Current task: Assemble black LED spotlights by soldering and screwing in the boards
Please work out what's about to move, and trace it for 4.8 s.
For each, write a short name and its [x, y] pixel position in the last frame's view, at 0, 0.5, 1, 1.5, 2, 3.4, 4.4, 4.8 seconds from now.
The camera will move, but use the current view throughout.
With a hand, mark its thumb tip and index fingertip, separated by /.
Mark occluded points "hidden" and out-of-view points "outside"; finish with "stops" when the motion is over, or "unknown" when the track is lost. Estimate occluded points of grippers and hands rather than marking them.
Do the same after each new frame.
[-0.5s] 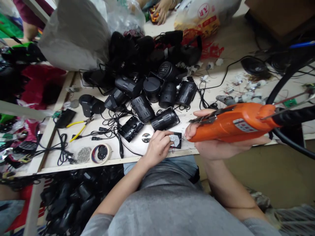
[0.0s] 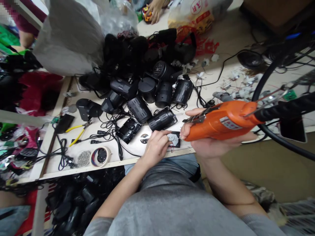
orange electric screwdriver: [222, 121] [228, 122] [224, 123] [204, 124] [199, 124] [185, 124] [166, 123] [174, 120]
left hand: [171, 141]/[169, 143] [170, 140]/[171, 143] [170, 140]/[170, 145] [171, 140]/[169, 145] [171, 141]/[170, 143] [172, 144]/[167, 134] stops
right hand: [263, 136]/[190, 115] [268, 138]/[196, 115] [254, 141]/[193, 115] [231, 140]/[178, 119] [230, 137]/[173, 124] [215, 136]/[158, 121] [191, 134]/[150, 124] [213, 127]/[155, 121]

